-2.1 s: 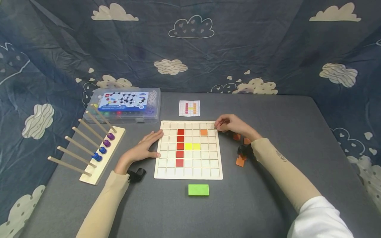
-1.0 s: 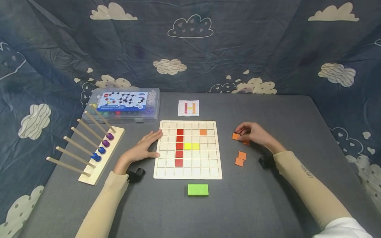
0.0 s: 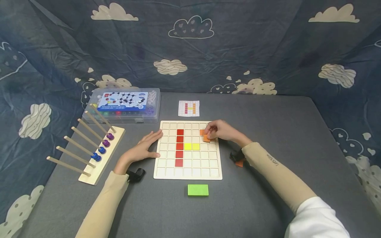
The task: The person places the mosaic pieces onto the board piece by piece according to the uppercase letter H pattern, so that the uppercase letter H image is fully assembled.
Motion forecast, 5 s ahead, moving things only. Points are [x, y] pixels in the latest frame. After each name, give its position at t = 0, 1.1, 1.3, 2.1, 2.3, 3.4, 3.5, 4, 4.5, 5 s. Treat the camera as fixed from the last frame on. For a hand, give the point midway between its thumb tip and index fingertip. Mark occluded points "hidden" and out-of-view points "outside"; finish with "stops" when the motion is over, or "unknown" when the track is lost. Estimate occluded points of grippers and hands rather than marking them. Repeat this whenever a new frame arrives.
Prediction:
orange square mosaic tile: [247, 142] [247, 142] [247, 142] [247, 141] [247, 141] [204, 146] stops
right hand: [212, 135] [237, 131] [249, 132] [253, 140] [252, 140] [210, 143] [210, 144] [219, 140] [245, 142] [249, 150]

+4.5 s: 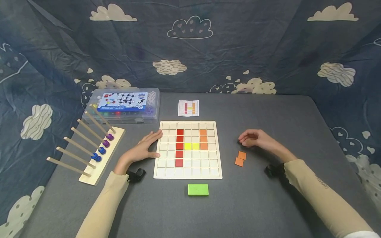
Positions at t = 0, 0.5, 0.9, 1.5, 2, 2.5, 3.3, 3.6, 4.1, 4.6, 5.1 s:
orange square mosaic tile: [242, 155] [242, 155] [242, 155] [242, 153] [215, 152] [205, 154] stops
orange square mosaic tile: [239, 162] [239, 162] [239, 162] [239, 162] [239, 162] [239, 162] [239, 162] [239, 162] [239, 162] [238, 160] [217, 159]
right hand: [245, 141] [248, 149] [246, 154] [246, 150] [221, 148] [210, 150] [236, 147] [242, 150] [242, 159] [242, 158] [222, 156]

